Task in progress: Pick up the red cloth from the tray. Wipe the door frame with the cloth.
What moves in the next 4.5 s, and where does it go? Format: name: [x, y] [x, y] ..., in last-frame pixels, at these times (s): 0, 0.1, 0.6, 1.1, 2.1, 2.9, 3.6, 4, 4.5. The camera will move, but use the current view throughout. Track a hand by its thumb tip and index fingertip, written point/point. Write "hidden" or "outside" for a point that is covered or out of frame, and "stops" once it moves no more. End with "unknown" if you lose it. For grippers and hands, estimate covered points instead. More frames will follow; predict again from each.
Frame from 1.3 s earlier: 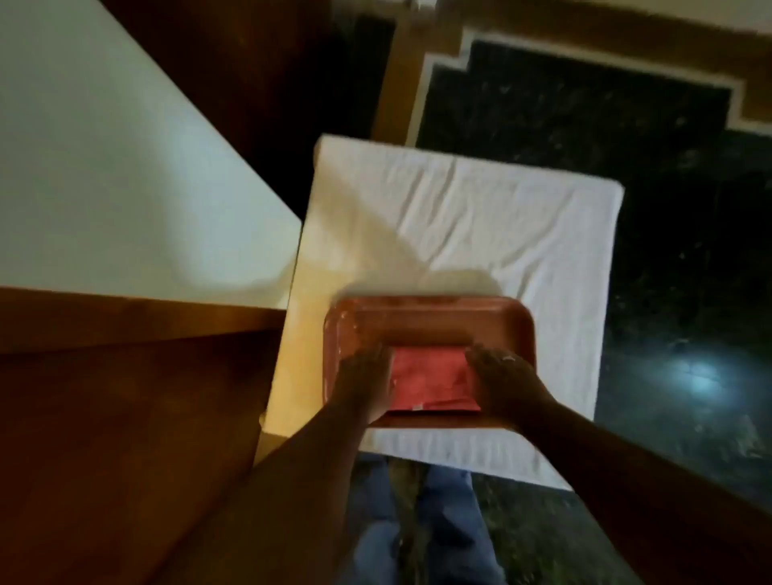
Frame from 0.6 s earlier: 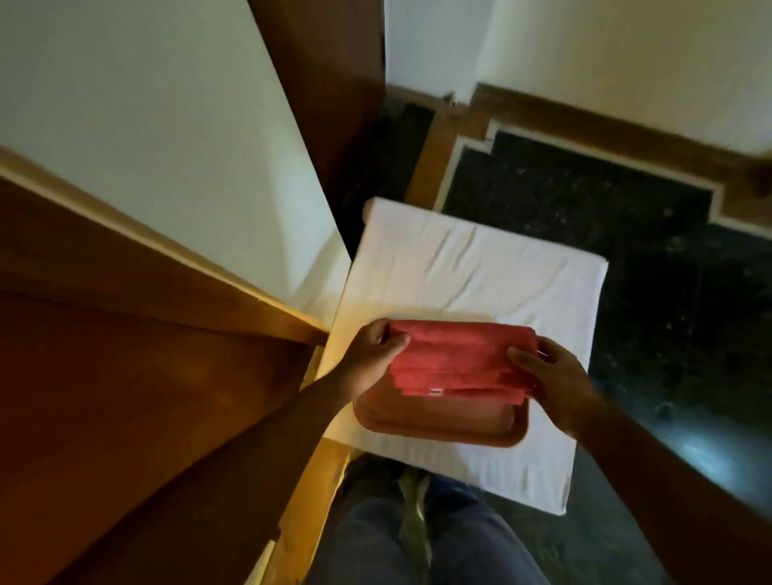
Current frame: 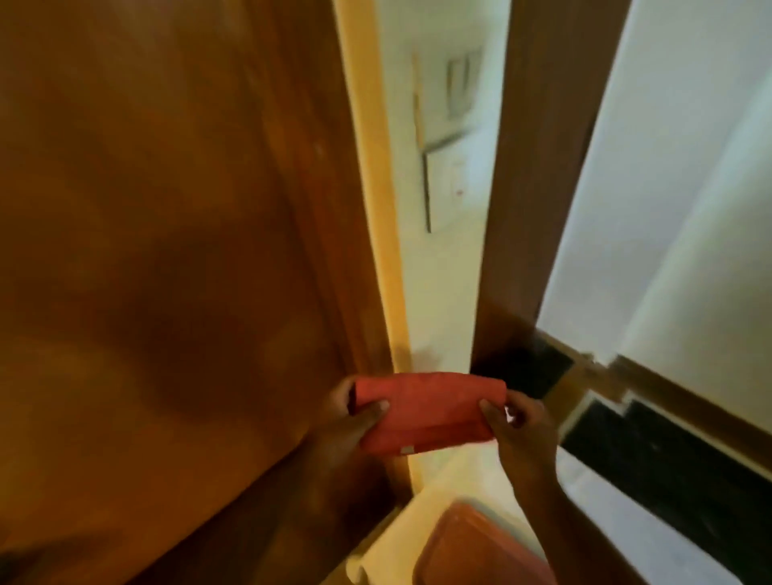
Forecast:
red cloth: [429, 410] [377, 381] [291, 299] [275, 75] outside hidden hidden hidden hidden
left hand: [394, 410]/[383, 392] [343, 394]/[331, 374] [204, 257]/[205, 215] outside unknown
right hand: [485, 404]/[488, 404] [441, 362]/[445, 362] [277, 279]/[345, 240] [250, 82]/outside outside unknown

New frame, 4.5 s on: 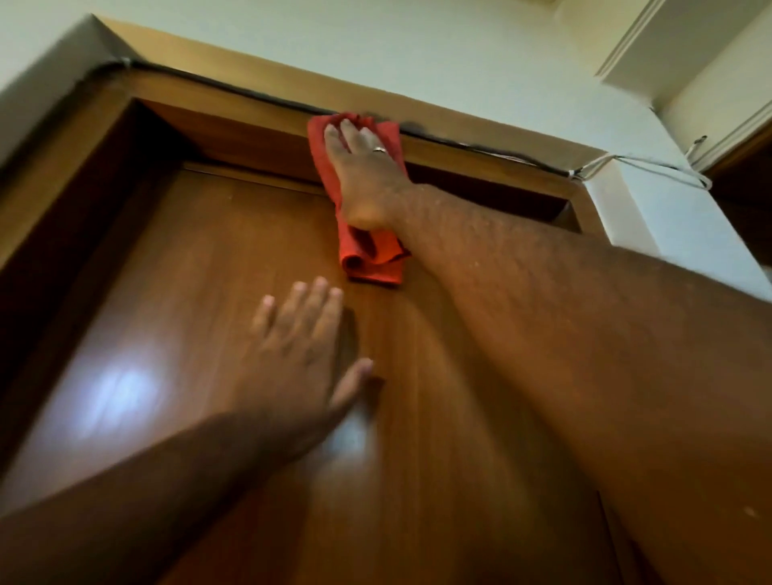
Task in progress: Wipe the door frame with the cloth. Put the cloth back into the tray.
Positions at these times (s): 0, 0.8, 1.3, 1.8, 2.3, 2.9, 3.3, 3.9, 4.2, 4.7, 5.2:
red cloth: [361, 197] [274, 173] [325, 177] [370, 189] [272, 168] [567, 252] [591, 346] [665, 524] outside hidden hidden
left hand: [360, 352]/[328, 278] [225, 328]/[187, 255] [224, 326]/[185, 252] [216, 329]/[180, 255] [216, 329]/[181, 256] [227, 332]/[181, 263] [508, 567]/[451, 459] outside/[478, 491] outside/[498, 506] outside unknown
right hand: [351, 209]/[335, 120] [264, 181]/[229, 98] [314, 169]/[311, 117] [354, 176]/[356, 120] [244, 169]/[229, 85] [539, 262]/[570, 202] [568, 344]/[588, 266] [628, 530]/[643, 416] outside unknown

